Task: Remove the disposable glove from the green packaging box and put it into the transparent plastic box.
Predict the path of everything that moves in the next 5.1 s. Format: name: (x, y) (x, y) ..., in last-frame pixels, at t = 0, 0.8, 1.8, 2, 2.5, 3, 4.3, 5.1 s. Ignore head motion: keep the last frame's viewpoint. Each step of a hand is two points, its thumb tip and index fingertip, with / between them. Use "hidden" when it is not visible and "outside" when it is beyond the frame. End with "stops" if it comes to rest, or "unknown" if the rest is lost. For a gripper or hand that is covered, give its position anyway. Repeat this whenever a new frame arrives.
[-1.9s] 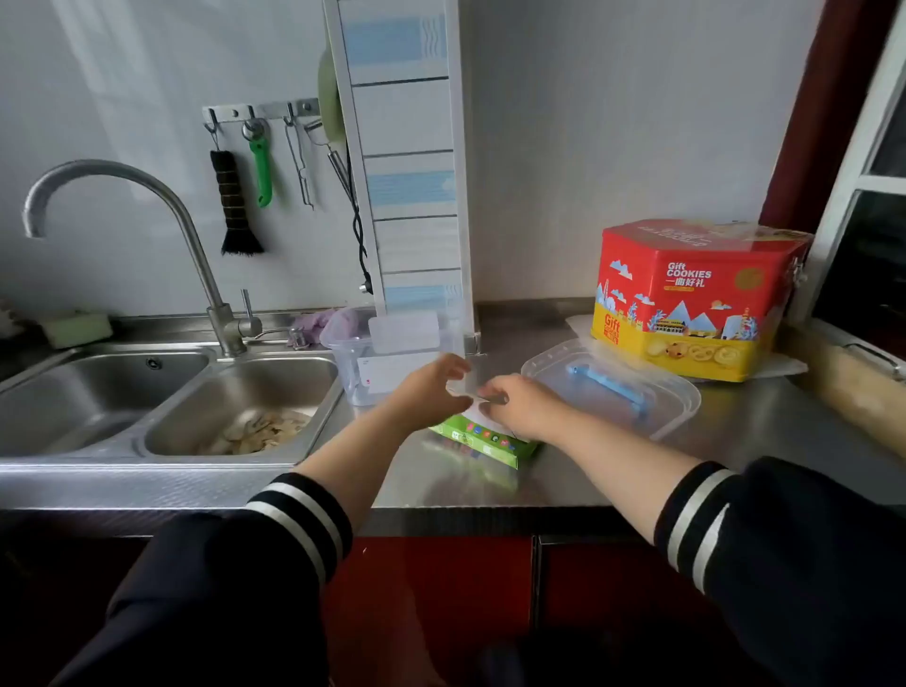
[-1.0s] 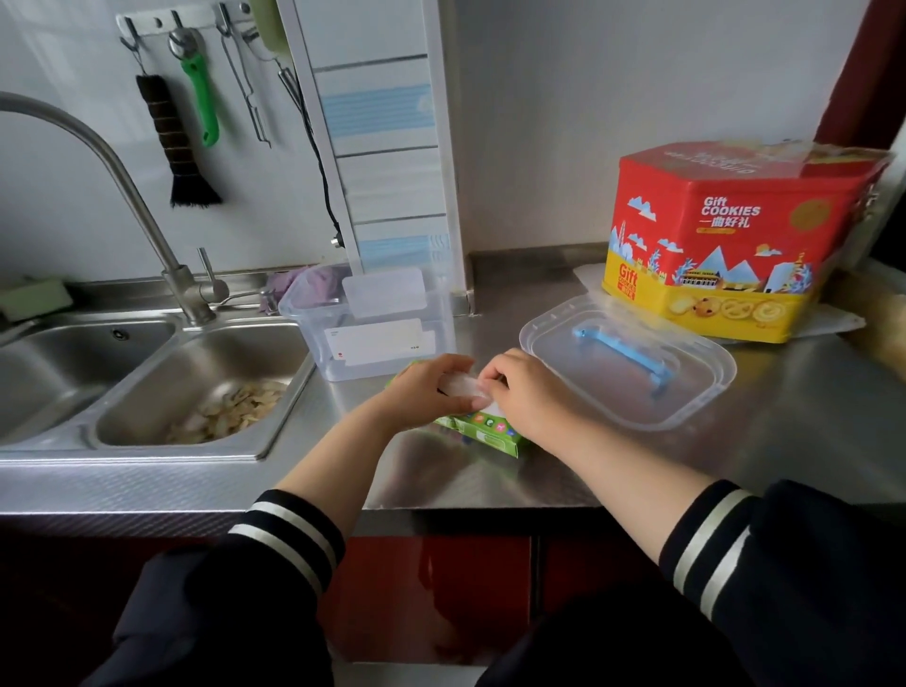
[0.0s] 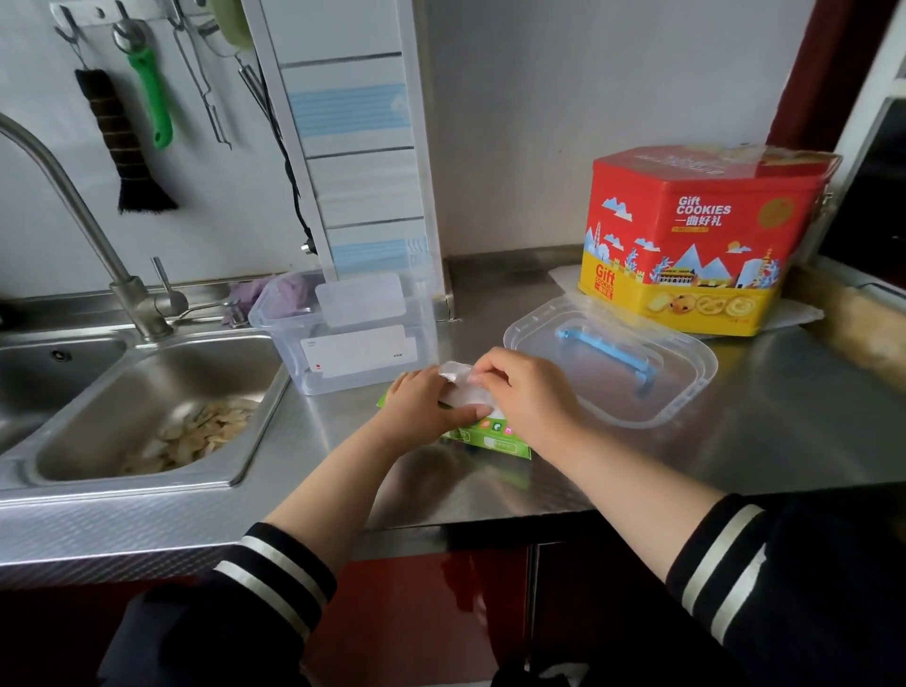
green glove packaging box: (474, 421) (488, 420) (506, 419) stops
clear disposable glove: (462, 382) (468, 377) (502, 384) (509, 386) (488, 384) (497, 375) (523, 300) (461, 254)
left hand: (487, 407)/(456, 398) (500, 406)/(482, 381) (513, 418)/(504, 376) (512, 420)/(500, 384) (499, 414)/(501, 377) (509, 410)/(493, 390) (482, 307)/(462, 308) (427, 222)/(416, 175)
right hand: (476, 372)/(475, 380) (489, 372)/(479, 376) (485, 364)/(477, 352) (498, 386)/(499, 382) (481, 362)/(488, 366) (490, 340)/(496, 343) (577, 236)/(542, 268) (503, 220)/(510, 218)

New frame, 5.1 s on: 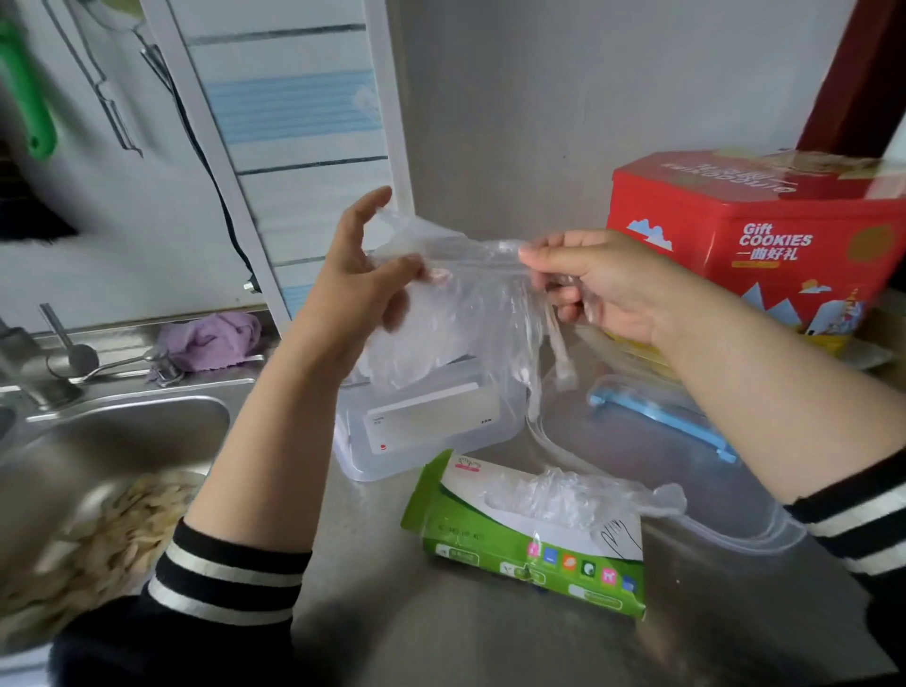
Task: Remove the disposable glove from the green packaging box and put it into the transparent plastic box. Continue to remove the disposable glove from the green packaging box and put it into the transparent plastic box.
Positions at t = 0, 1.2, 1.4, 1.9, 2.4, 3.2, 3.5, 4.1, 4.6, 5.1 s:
clear disposable glove: (460, 312) (380, 364) (418, 399) (418, 399) (418, 399) hidden hidden hidden hidden hidden
clear disposable glove: (578, 500) (578, 500) (578, 500) (555, 506) (534, 485) (556, 414) (550, 411) (569, 390) (420, 323) (434, 414)
left hand: (409, 265)/(390, 197) (361, 354)/(359, 350) (350, 304)/(352, 309) (518, 494)/(510, 450) (542, 561)/(534, 454) (515, 397)/(509, 349) (500, 355)/(489, 368) (521, 319)/(502, 287) (357, 277)/(395, 286) (387, 318)/(395, 315)
right hand: (516, 260)/(526, 258) (378, 335)/(402, 378) (402, 299)/(419, 321) (508, 511)/(527, 483) (508, 430)/(512, 438) (548, 331)/(544, 393) (617, 309)/(508, 360) (548, 318)/(547, 342) (576, 282)/(585, 272) (506, 450)/(518, 436)

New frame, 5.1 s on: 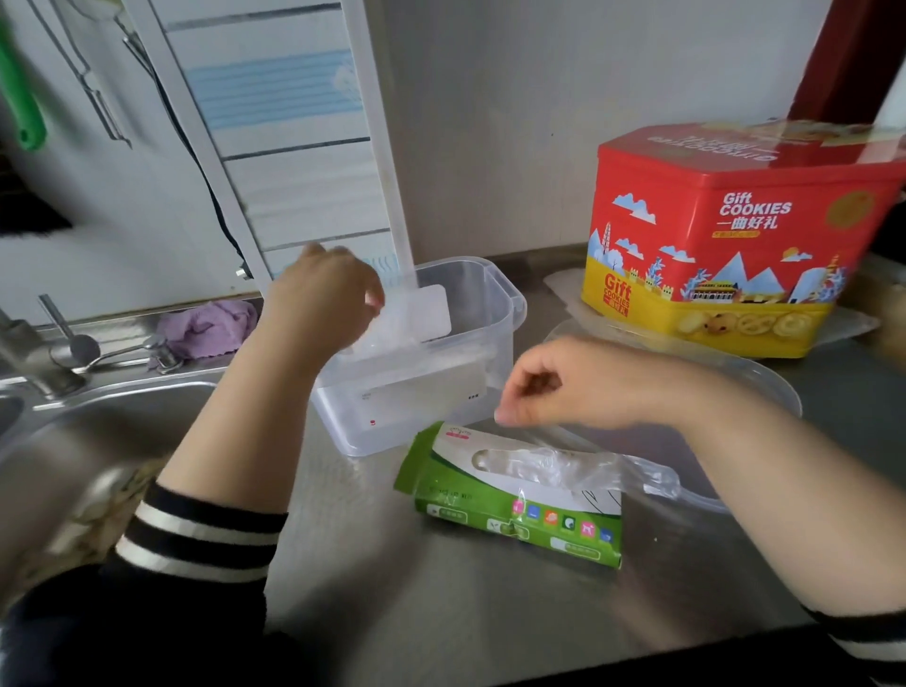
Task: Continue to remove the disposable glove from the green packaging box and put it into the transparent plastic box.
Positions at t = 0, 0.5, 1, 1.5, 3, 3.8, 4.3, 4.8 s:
clear disposable glove: (569, 469) (533, 474) (526, 476) (527, 479) (532, 401) (458, 296) (413, 367) (426, 371)
left hand: (375, 299)/(383, 297) (525, 510)/(527, 431) (532, 505)/(533, 451) (524, 503)/(533, 449) (446, 298)/(490, 326) (390, 225)/(401, 168) (368, 345)/(360, 344) (465, 358)/(435, 358)
right hand: (488, 421)/(501, 409) (504, 459)/(527, 446) (510, 455)/(526, 456) (511, 446)/(530, 444) (581, 383)/(559, 327) (622, 273)/(629, 233) (514, 418)/(511, 411) (513, 478)/(516, 469)

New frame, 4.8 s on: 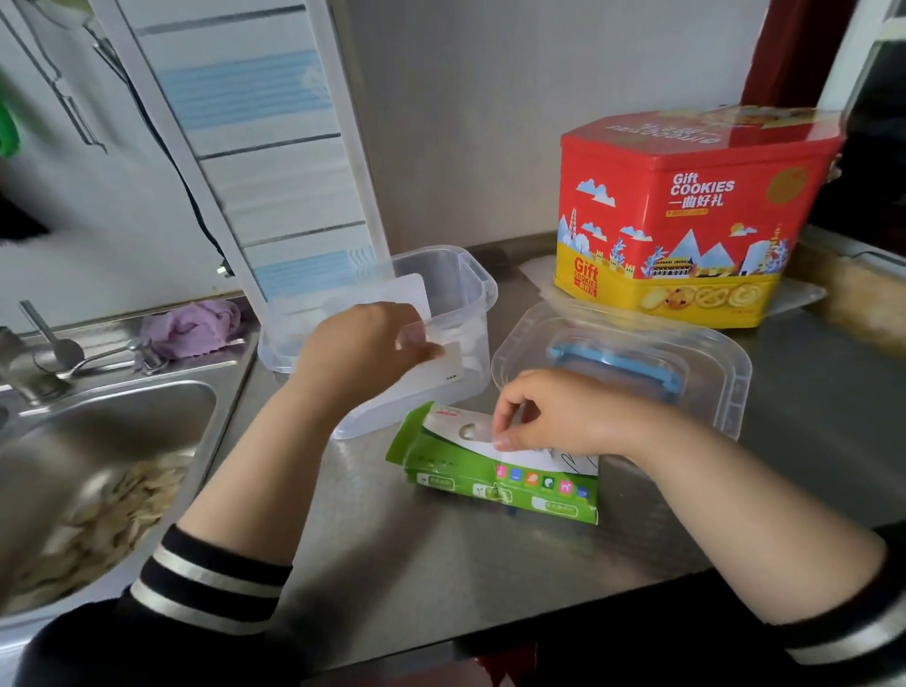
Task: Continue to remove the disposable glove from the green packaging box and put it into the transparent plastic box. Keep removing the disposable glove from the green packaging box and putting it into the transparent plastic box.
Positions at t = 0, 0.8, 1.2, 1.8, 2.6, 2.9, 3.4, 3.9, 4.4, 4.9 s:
green glove packaging box: (498, 466) (511, 473) (512, 476) (514, 476) (505, 467) (505, 467) (505, 467) (505, 467) (505, 467) (510, 480)
clear disposable glove: (517, 439) (497, 436) (506, 434) (514, 383) (510, 321) (539, 319) (428, 271) (398, 336) (385, 329) (385, 329)
left hand: (439, 337)/(413, 340) (532, 480)/(504, 416) (522, 479)/(500, 425) (532, 487)/(510, 417) (473, 202)/(503, 284) (544, 271)/(551, 273) (348, 233)/(378, 228) (342, 371)/(339, 349) (508, 371)/(510, 352) (514, 491)/(511, 410)
right hand: (488, 444)/(491, 437) (501, 420)/(507, 428) (488, 414)/(506, 409) (525, 338)/(525, 337) (545, 312)/(534, 294) (522, 344)/(549, 229) (565, 274)/(572, 270) (495, 392)/(502, 382) (500, 436)/(499, 432) (495, 448)/(481, 449)

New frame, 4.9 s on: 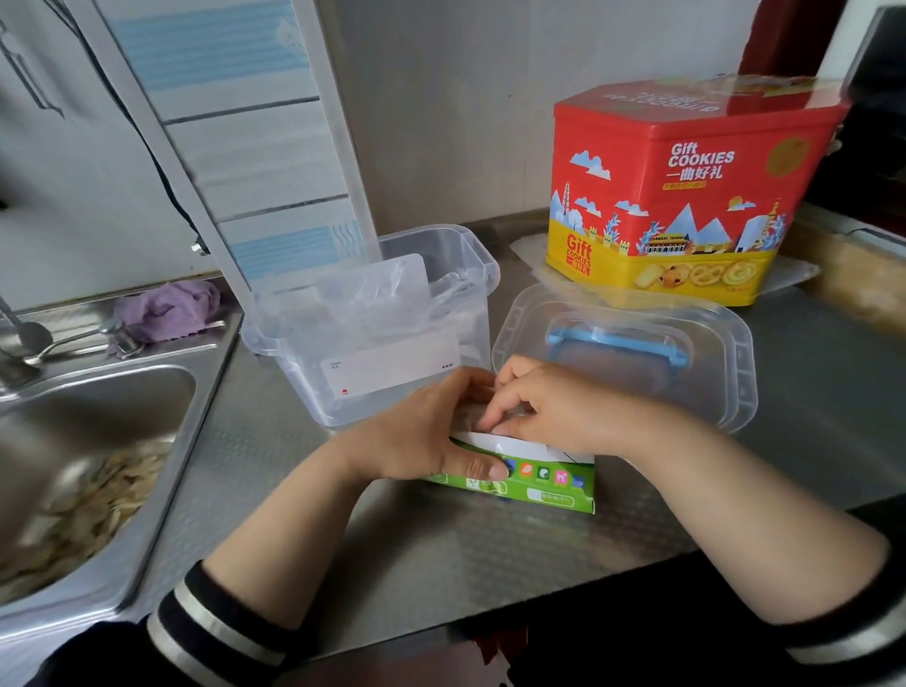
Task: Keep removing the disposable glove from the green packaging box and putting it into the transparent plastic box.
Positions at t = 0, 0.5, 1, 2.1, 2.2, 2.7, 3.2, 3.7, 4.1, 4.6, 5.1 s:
green glove packaging box: (501, 462) (505, 457) (506, 456) (512, 461) (513, 462) (529, 463) (523, 456) stops
clear disposable glove: (488, 422) (500, 415) (490, 413) (508, 388) (511, 387) (586, 299) (549, 312) (541, 344) (551, 348) (543, 323) (422, 255)
left hand: (505, 473)/(502, 390) (505, 468)/(496, 404) (507, 466)/(488, 405) (522, 469)/(506, 408) (525, 469)/(522, 409) (536, 477)/(524, 415) (406, 269)/(492, 315) (469, 276)/(482, 252) (534, 319)/(486, 221) (463, 265)/(446, 251) (348, 197)/(388, 175)
right hand: (485, 430)/(471, 431) (486, 390)/(493, 395) (483, 397)/(487, 402) (502, 426)/(528, 417) (490, 402)/(490, 396) (580, 274)/(558, 293) (488, 350)/(506, 300) (552, 270)/(501, 327) (501, 297)/(526, 324) (551, 237)/(541, 281) (543, 269)/(557, 251)

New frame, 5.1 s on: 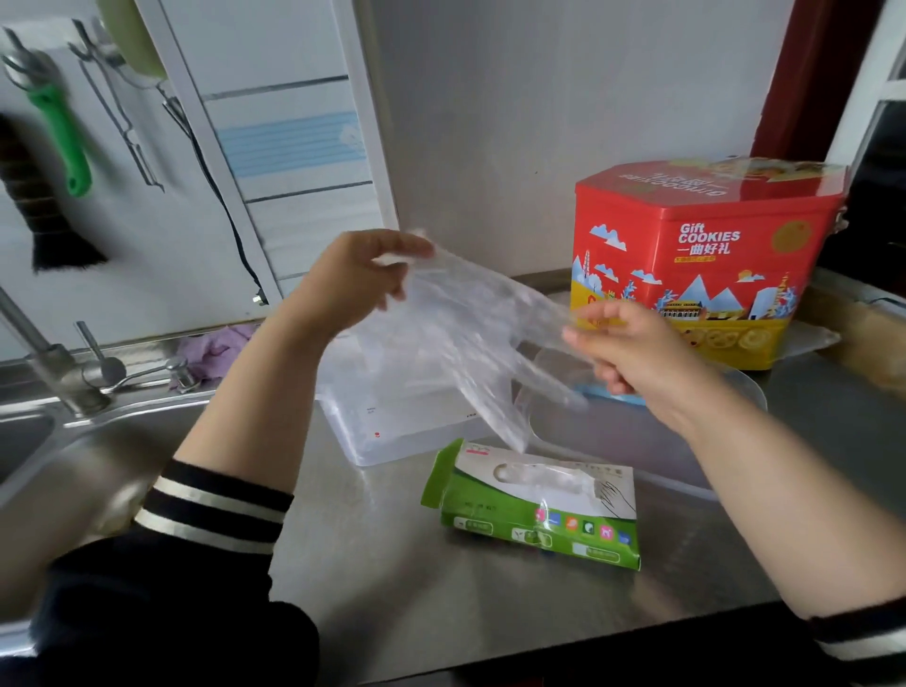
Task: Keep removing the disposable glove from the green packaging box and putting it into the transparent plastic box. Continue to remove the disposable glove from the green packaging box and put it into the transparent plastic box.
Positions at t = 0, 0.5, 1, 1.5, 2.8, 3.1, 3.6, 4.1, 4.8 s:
clear disposable glove: (453, 329) (426, 347) (416, 353) stops
clear disposable glove: (549, 477) (549, 477) (549, 477) (549, 477) (514, 466) (529, 447) (542, 444) (570, 428) (544, 433)
left hand: (392, 267)/(426, 249) (366, 368)/(356, 334) (431, 292)/(441, 271) (536, 515)/(526, 431) (544, 515)/(533, 453) (538, 516)/(515, 472) (536, 521)/(525, 471) (529, 517)/(530, 465) (526, 451)/(529, 434)
right hand: (560, 333)/(573, 316) (533, 364)/(532, 368) (519, 498)/(522, 462) (526, 475)/(520, 480) (522, 440)/(520, 447) (550, 411)/(549, 423) (518, 473)/(544, 462) (561, 403)/(558, 409) (505, 452)/(514, 410)

